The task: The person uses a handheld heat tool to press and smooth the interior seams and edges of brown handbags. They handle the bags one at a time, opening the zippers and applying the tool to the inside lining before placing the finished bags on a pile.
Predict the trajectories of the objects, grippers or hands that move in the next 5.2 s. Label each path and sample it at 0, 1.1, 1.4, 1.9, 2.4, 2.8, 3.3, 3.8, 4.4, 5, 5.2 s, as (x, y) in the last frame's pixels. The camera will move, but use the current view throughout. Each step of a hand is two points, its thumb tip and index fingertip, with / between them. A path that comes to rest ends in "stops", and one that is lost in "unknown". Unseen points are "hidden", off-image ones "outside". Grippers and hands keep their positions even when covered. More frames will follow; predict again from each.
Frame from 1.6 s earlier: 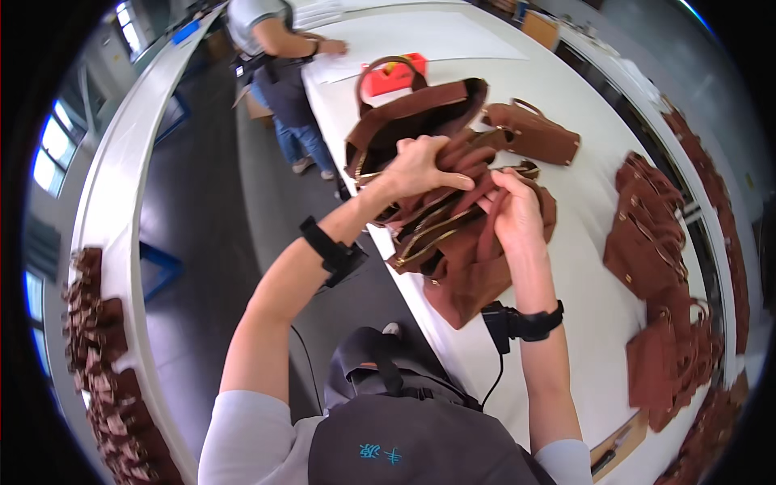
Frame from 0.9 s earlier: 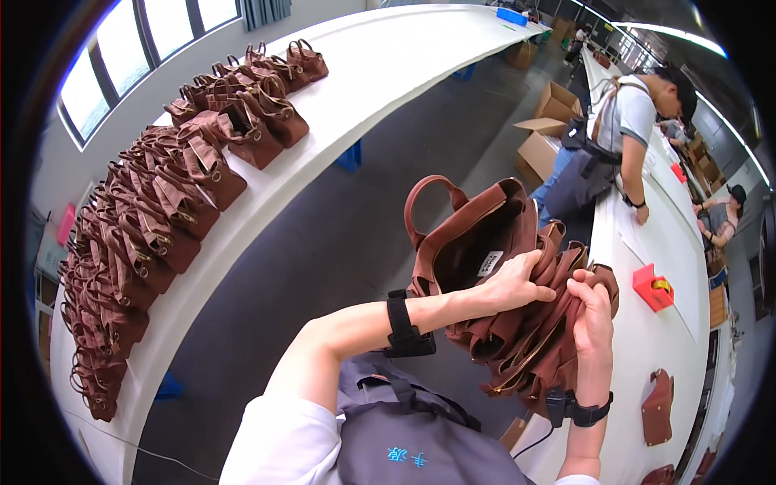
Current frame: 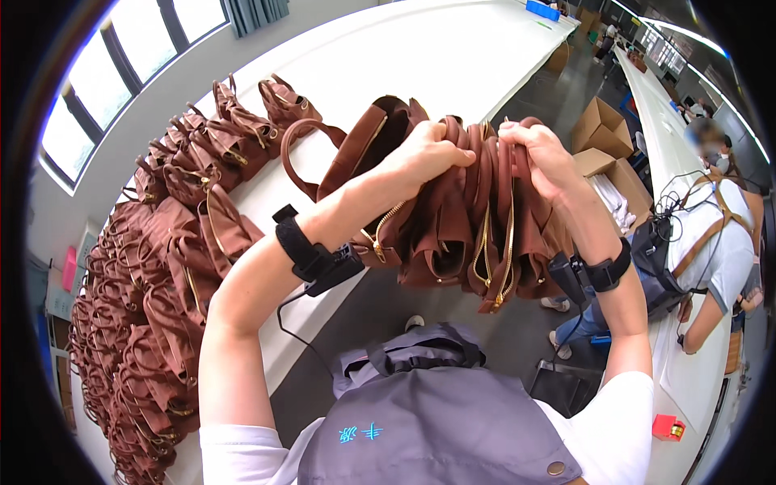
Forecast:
bunch of brown handbags: (449, 206) (348, 31) (316, 49) (294, 71) (292, 64) (292, 64) (292, 64) hidden hidden hidden hidden
left hand: (471, 154)/(467, 152) (347, 12)/(347, 11) (308, 33)/(308, 32) (260, 56)/(259, 59) (266, 51)/(262, 54) (300, 198)/(281, 209) (483, 438)/(475, 448) (502, 435)/(502, 433) outside outside outside
right hand: (502, 131)/(501, 128) (356, 3)/(354, 4) (316, 24)/(318, 26) (317, 30)/(321, 29) (347, 46)/(349, 53) (388, 108)/(386, 110) (379, 306)/(370, 308) (342, 375)/(345, 372) outside outside outside

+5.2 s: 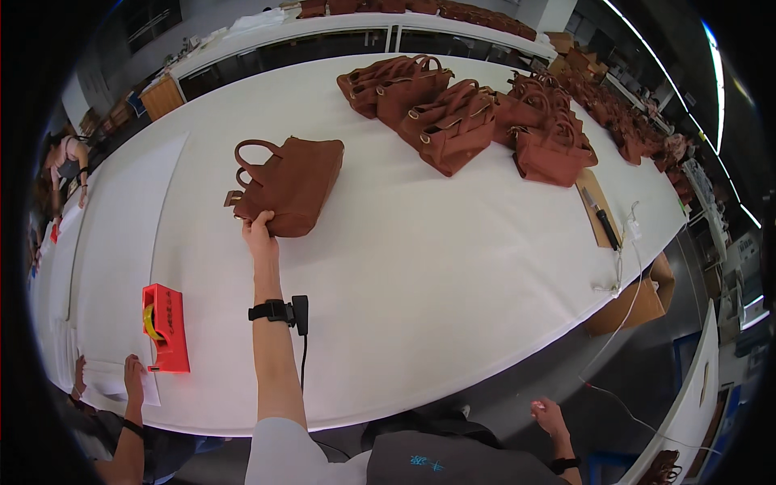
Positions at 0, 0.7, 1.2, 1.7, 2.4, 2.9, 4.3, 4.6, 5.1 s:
brown handbag: (291, 186) (457, 245) (527, 250) (521, 228) (539, 225) (515, 227) (523, 233) (528, 235) (526, 229)
black-handled corded heat tool: (601, 219) (601, 219) (601, 219) (601, 219) (601, 219) (601, 219) (601, 219) (597, 213) (602, 239)
left hand: (267, 211)/(260, 204) (454, 307)/(467, 278) (508, 232)/(497, 224) (501, 211)/(497, 210) (505, 248)/(510, 220) (490, 235)/(493, 213) (489, 229)/(488, 213) (486, 227)/(480, 218) (485, 226)/(482, 215)
right hand: (534, 407)/(534, 404) (519, 248)/(510, 253) (533, 291)/(526, 288) (514, 258)/(506, 244) (505, 256)/(496, 258) (467, 255)/(454, 236) (528, 253)/(524, 241) (604, 230)/(606, 227) (613, 269)/(610, 259)

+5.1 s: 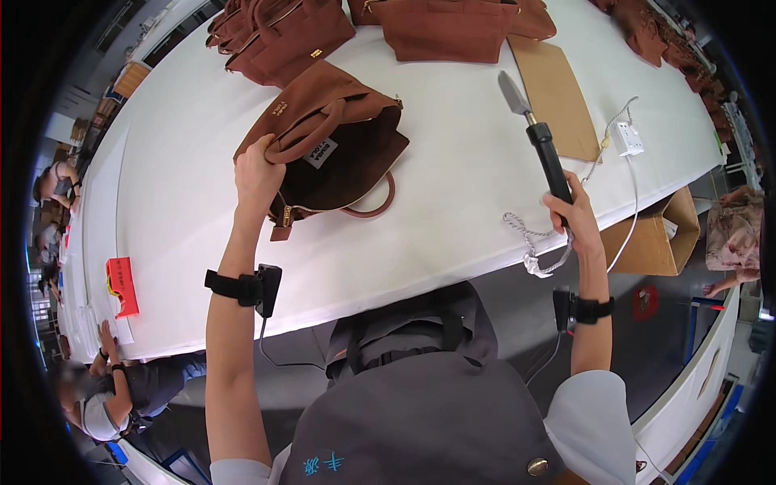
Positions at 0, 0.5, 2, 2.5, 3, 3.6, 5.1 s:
brown handbag: (325, 139) (324, 142) (324, 141) (325, 143) (308, 154) (157, 265) (144, 251)
brown handbag: (291, 45) (291, 45) (291, 45) (291, 45) (291, 45) (291, 45) (311, 109)
black-handled corded heat tool: (542, 143) (408, 168) (343, 216) (375, 177) (490, 146) (488, 99) (542, 121)
left hand: (272, 150)/(273, 135) (281, 153)/(284, 145) (285, 159)/(291, 143) (288, 159)/(292, 146) (230, 167)/(230, 151) (139, 295)/(138, 295) (352, 156)/(343, 148)
right hand: (548, 197)/(550, 179) (432, 206)/(432, 167) (393, 245)/(377, 207) (410, 221)/(400, 181) (531, 186)/(516, 157) (517, 140)/(511, 149) (545, 184)/(531, 154)

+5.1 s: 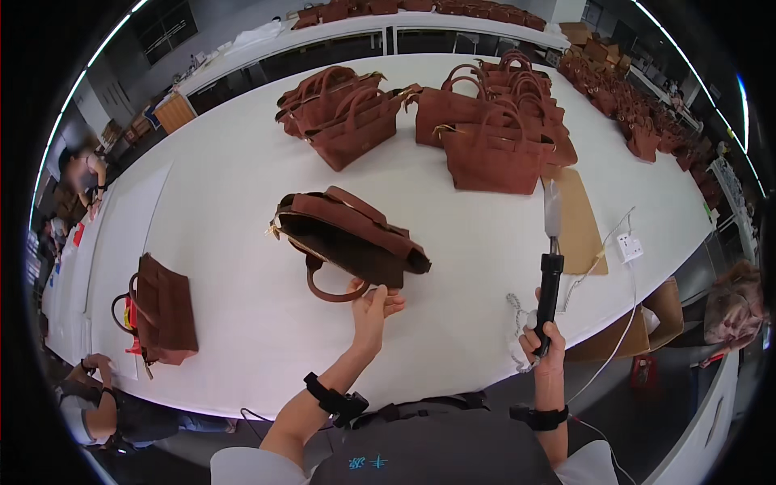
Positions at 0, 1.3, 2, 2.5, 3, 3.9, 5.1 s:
brown handbag: (352, 240) (385, 317) (388, 311) (397, 291) (380, 285) (396, 291) (602, 274)
black-handled corded heat tool: (552, 269) (577, 225) (570, 244) (583, 242) (583, 242) (583, 242) (584, 233)
white power strip: (628, 246) (628, 246) (628, 246) (628, 246) (620, 254) (646, 245) (646, 245)
left hand: (384, 289)/(375, 278) (365, 366)/(361, 337) (365, 349)/(365, 324) (372, 331)/(369, 306) (365, 335)/(362, 307) (388, 337)/(377, 311) (582, 258)/(568, 238)
right hand: (549, 325)/(539, 293) (567, 241)/(574, 241) (564, 271)/(571, 264) (607, 250)/(619, 245) (638, 252)/(636, 253) (623, 272)/(622, 262) (627, 284)/(626, 279)

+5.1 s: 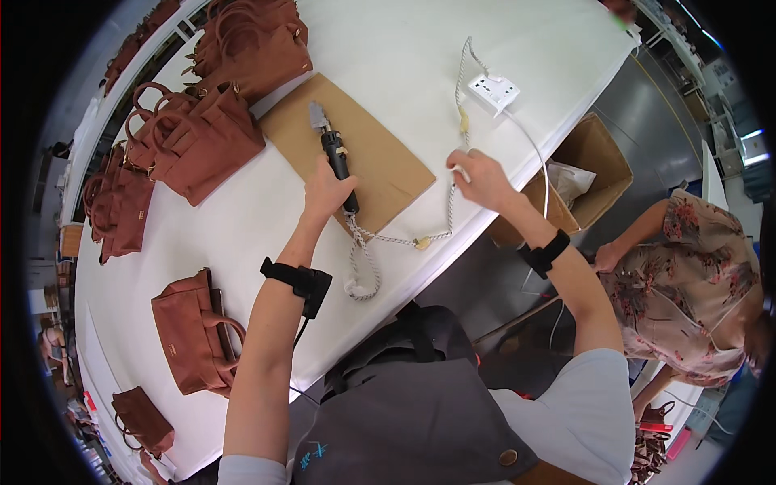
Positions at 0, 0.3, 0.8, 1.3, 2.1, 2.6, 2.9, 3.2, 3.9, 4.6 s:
left hand: (355, 180)/(328, 162) (350, 172)/(331, 159) (348, 173)/(328, 162) (350, 169)/(325, 154) (470, 217)/(478, 207) (453, 191)/(453, 192) (462, 210)/(457, 209) (431, 199)/(428, 195) (464, 184)/(475, 181) (362, 286)/(369, 266)
right hand: (456, 175)/(453, 168) (409, 264)/(401, 259) (535, 213)/(535, 215) (565, 158)/(556, 160) (522, 147)/(524, 150) (480, 205)/(472, 206) (460, 184)/(464, 186) (462, 196)/(465, 198) (481, 199)/(478, 212) (426, 192)/(435, 183)

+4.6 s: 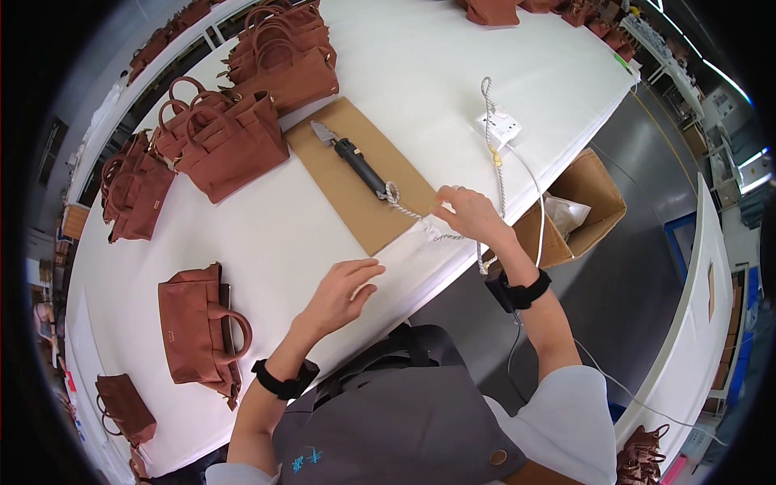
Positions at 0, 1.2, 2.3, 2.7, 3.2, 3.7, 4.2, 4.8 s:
brown handbag: (200, 330) (172, 365) (204, 346) (189, 364) (197, 336) (206, 321) (201, 329) (195, 331)
black-handled corded heat tool: (350, 155) (350, 155) (350, 155) (350, 155) (350, 155) (350, 155) (349, 165) (269, 303)
left hand: (373, 288)/(382, 269) (177, 342)/(178, 334) (208, 366)/(194, 346) (214, 371)/(193, 349) (186, 347)/(178, 331) (191, 328)/(186, 313) (190, 334)/(185, 318) (195, 330)/(188, 314)
right hand: (435, 209)/(443, 202) (244, 355)/(229, 347) (228, 326)/(214, 328) (204, 360)/(203, 360) (243, 310)/(237, 297) (255, 304)/(245, 292) (358, 184)/(365, 177) (309, 314)/(293, 285)

